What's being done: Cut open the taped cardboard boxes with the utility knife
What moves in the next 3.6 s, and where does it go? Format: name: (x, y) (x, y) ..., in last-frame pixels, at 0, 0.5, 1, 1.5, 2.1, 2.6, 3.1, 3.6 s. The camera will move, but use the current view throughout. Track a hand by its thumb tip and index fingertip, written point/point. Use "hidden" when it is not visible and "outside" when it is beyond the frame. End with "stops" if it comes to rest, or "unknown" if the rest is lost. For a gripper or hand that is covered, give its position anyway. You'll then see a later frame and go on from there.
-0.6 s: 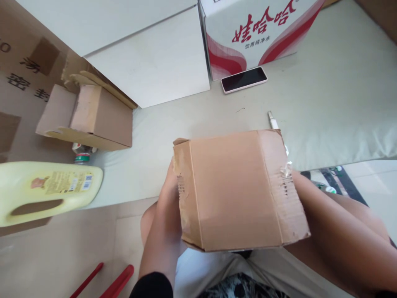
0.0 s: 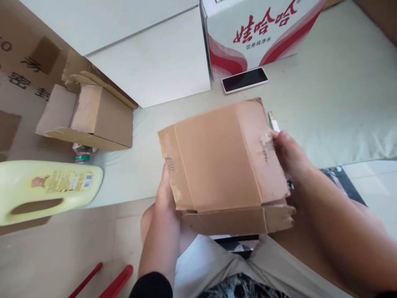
brown cardboard box with torn tape: (225, 166) (221, 159) (231, 175) (230, 171) (185, 135) (279, 114) outside hidden
right hand: (275, 131)/(257, 144) (254, 138)/(257, 143) (252, 152)/(261, 144) (266, 131)/(274, 134) (247, 161)/(234, 153) (317, 155)/(326, 154) (370, 46)/(387, 38) (214, 127)/(209, 122)

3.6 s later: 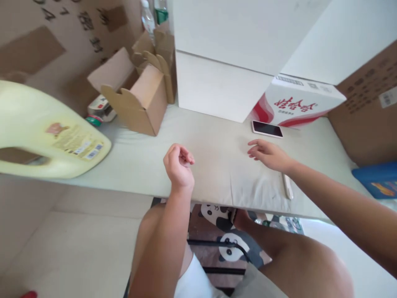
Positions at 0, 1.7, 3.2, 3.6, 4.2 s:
brown cardboard box with exposed corrugation: (133, 95) (224, 170) (210, 159) (231, 143) (227, 158)
left hand: (178, 147)/(185, 155) (214, 142)/(215, 137) (202, 142)/(206, 137) (217, 145)/(222, 160) (238, 165)/(236, 151)
right hand: (251, 152)/(248, 146) (287, 191)/(286, 171) (277, 172)/(268, 162) (279, 188)/(275, 162) (284, 181)/(268, 169)

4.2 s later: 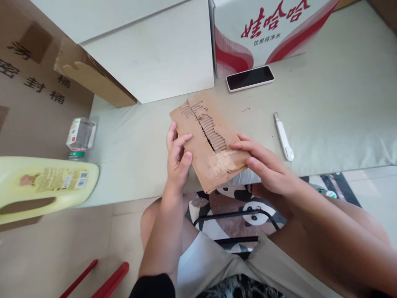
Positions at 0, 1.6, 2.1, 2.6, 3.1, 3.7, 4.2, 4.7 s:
brown cardboard box with exposed corrugation: (208, 139) (208, 140) (211, 140) (207, 138) (210, 136) (206, 132) (185, 125) (206, 125)
white utility knife: (283, 137) (285, 187) (303, 188) (292, 136) (262, 152) (262, 154) (263, 140) (240, 167)
left hand: (188, 156)/(189, 137) (191, 157)/(193, 139) (190, 155)/(192, 139) (184, 154)/(186, 138) (224, 197)/(208, 149) (218, 174)/(197, 148) (153, 149)/(143, 138) (184, 147)/(174, 143)
right hand: (245, 158)/(229, 146) (234, 178)/(232, 175) (252, 183)/(248, 188) (270, 133)/(266, 126) (242, 164)/(242, 144) (237, 158)/(241, 141) (252, 151)/(251, 131) (241, 163)/(236, 147)

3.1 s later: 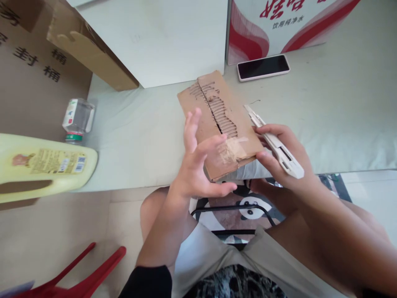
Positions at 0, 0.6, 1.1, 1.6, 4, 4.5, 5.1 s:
brown cardboard box with exposed corrugation: (220, 124) (218, 120) (192, 112) (214, 114) (253, 185) (226, 165) (215, 109)
white utility knife: (276, 145) (275, 147) (272, 134) (244, 149) stops
left hand: (231, 190)/(221, 136) (226, 165)/(208, 136) (158, 134)/(147, 122) (188, 136)/(178, 131) unknown
right hand: (254, 156)/(254, 135) (248, 150)/(252, 133) (259, 145)/(261, 124) (247, 157)/(242, 140) (296, 128)/(282, 129) (291, 116)/(279, 125) (274, 132)/(278, 138)

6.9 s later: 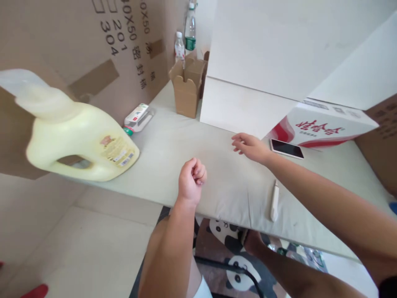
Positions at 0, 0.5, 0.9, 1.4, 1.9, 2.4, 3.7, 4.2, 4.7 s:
small taped brown cardboard box: (187, 89) (188, 90) (201, 126) (267, 175) (265, 175) (266, 176) (265, 171) (263, 180) (268, 181)
left hand: (199, 158)/(193, 176) (173, 153)/(173, 174) (154, 160)/(161, 164) (238, 173)/(235, 170) (236, 170)/(237, 172) (241, 171)/(232, 175) (244, 166)/(227, 159) (241, 165)/(228, 154) (253, 172)/(241, 164)
right hand: (234, 145)/(232, 141) (191, 102)/(188, 96) (227, 142)/(224, 141) (303, 196)/(305, 187) (305, 198)/(297, 191) (306, 197)/(295, 195) (303, 197)/(314, 181) (310, 196)/(297, 186) (307, 201)/(298, 186)

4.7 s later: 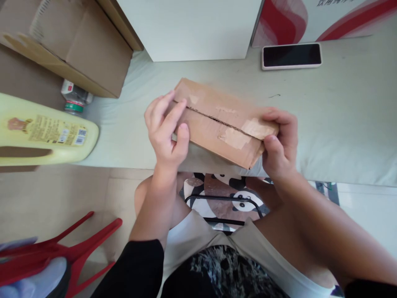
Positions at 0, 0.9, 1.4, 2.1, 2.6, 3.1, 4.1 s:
small taped brown cardboard box: (222, 124) (222, 127) (195, 119) (229, 102) (209, 116) stops
white utility knife: (251, 158) (251, 158) (251, 158) (251, 158) (251, 158) (251, 158) (356, 113)
left hand: (184, 117)/(173, 110) (180, 129)/(186, 110) unknown
right hand: (266, 139)/(260, 120) (269, 138)/(251, 132) (244, 139)/(227, 130) (255, 151)/(245, 132) (235, 166)/(224, 154) (250, 139)/(247, 133) (306, 113)/(302, 98)

